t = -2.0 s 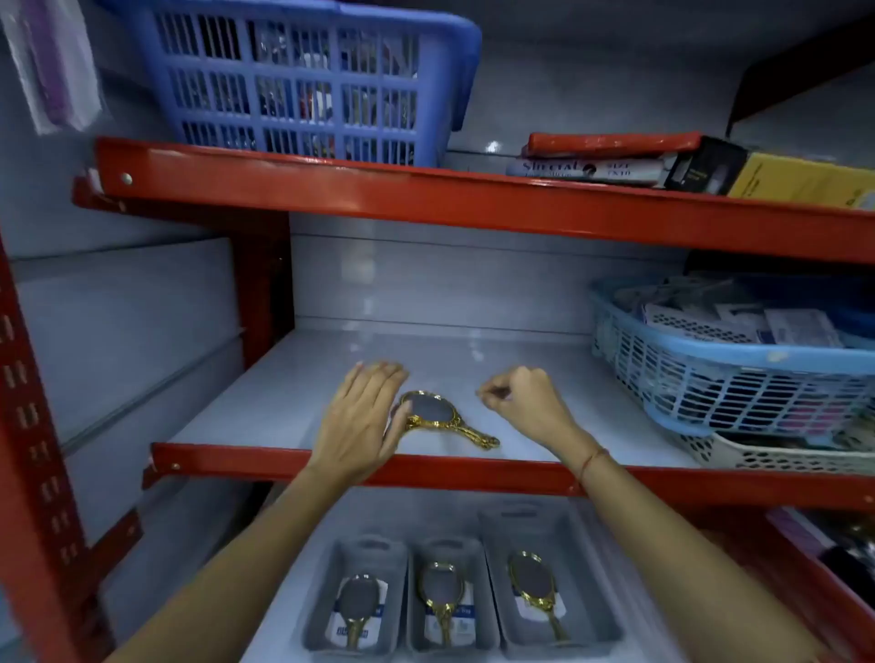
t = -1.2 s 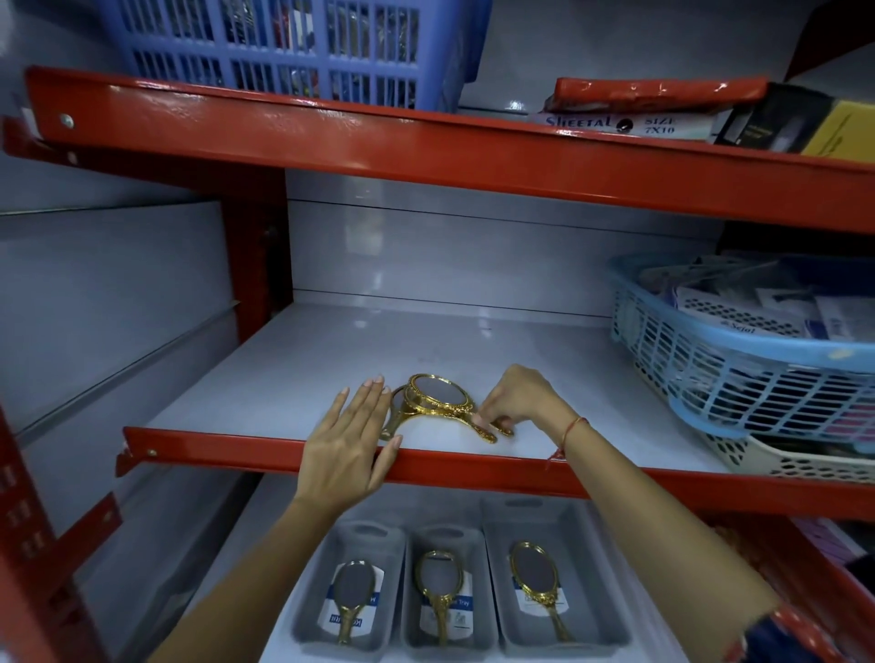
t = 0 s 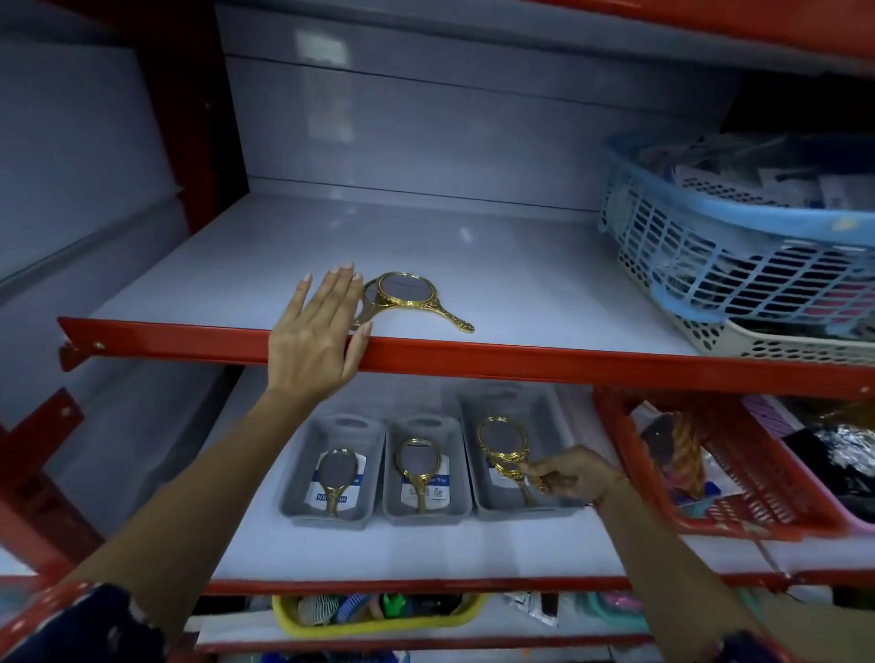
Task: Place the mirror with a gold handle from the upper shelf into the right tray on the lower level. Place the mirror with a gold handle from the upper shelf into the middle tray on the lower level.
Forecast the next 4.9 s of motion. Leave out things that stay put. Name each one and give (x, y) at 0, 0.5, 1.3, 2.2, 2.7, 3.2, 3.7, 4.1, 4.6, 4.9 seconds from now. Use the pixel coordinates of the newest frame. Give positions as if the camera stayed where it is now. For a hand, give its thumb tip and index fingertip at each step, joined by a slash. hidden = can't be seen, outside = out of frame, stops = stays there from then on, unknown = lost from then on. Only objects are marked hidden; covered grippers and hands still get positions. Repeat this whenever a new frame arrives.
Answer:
round gold hand mirror: (418, 297) (418, 297) (418, 297) (418, 297) (414, 296) (430, 267) (443, 461) (430, 460) (418, 465) (412, 462)
right hand: (527, 479)/(534, 479) (513, 484)/(532, 495) (527, 485)/(531, 483) (474, 416)/(471, 415) (422, 317)/(448, 313) (441, 300)/(441, 289) (463, 505)/(463, 489) (425, 486)/(431, 481) (410, 491)/(420, 487) (414, 476)/(418, 480)

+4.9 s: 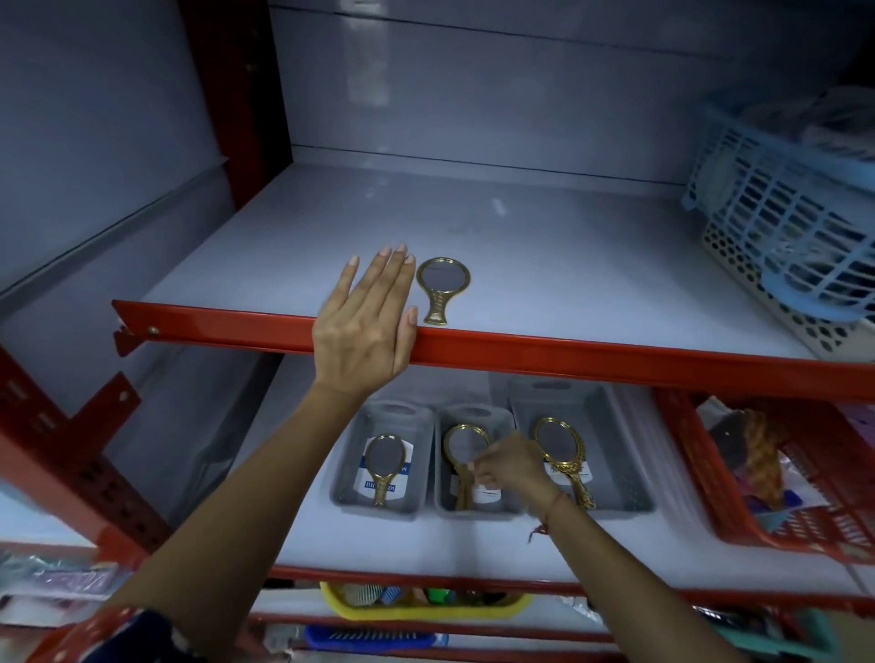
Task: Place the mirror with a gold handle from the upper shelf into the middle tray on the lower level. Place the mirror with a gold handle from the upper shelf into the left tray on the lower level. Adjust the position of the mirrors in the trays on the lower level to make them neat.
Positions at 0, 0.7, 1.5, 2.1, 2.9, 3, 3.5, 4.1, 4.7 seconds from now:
small oval gold hand mirror: (442, 286) (434, 285) (470, 297) (399, 447) (383, 466) stops
left hand: (409, 295)/(403, 251) (359, 275)/(346, 254) (359, 279)/(348, 260) (358, 283)/(352, 249) (363, 429)/(367, 377) (356, 437)/(369, 408) (356, 415)/(379, 452) (364, 409)/(376, 450) (452, 436)/(464, 461)
right hand: (470, 472)/(473, 477) (414, 295)/(461, 291) (466, 348)/(468, 334) (401, 473)/(400, 469) (410, 471)/(403, 466) (410, 460)/(401, 461) (393, 465)/(394, 470) (386, 459)/(392, 465) (486, 463)/(481, 468)

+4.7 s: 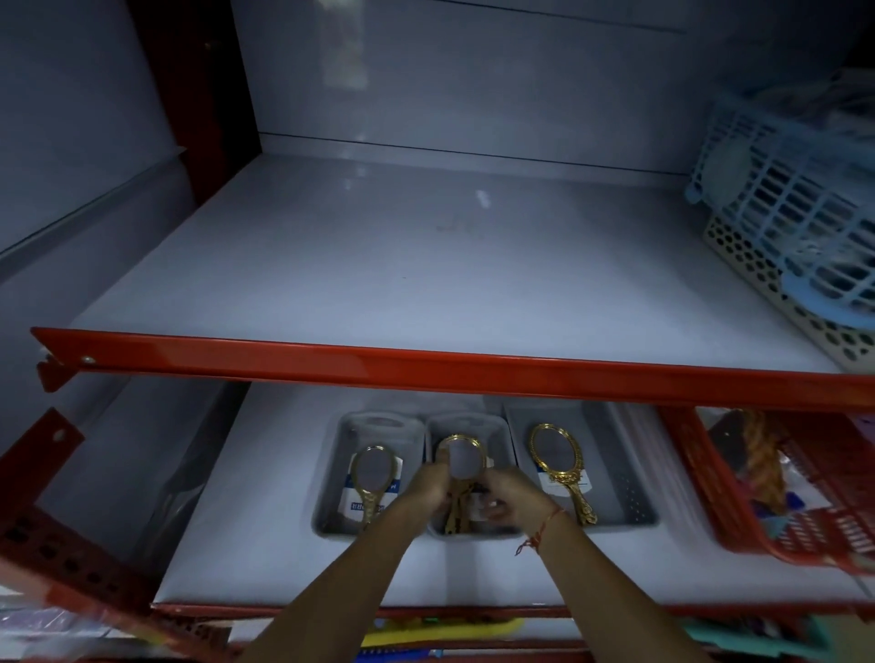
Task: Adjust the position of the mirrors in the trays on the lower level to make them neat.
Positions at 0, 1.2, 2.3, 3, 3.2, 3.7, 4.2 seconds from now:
large oval gold hand mirror: (561, 465) (561, 461) (571, 465) (581, 518) stops
round gold hand mirror: (461, 472) (442, 482) stops
small gray plastic tray: (472, 473) (472, 473) (472, 473) (477, 510) (478, 526) (487, 543) (483, 542)
small gray plastic tray: (370, 474) (370, 474) (370, 474) (370, 474) (370, 474) (370, 474) (373, 502)
left hand: (445, 451)/(457, 476) (504, 437)/(516, 455) (539, 469)/(547, 469) (483, 585)/(504, 556) (483, 605)/(508, 570) (434, 550)/(438, 499) (385, 581)/(412, 538)
right hand: (482, 480)/(476, 486) (566, 457)/(557, 459) (583, 489)/(579, 502) (577, 575)/(579, 581) (582, 599)/(577, 599) (554, 593)/(539, 575) (494, 612)/(480, 594)

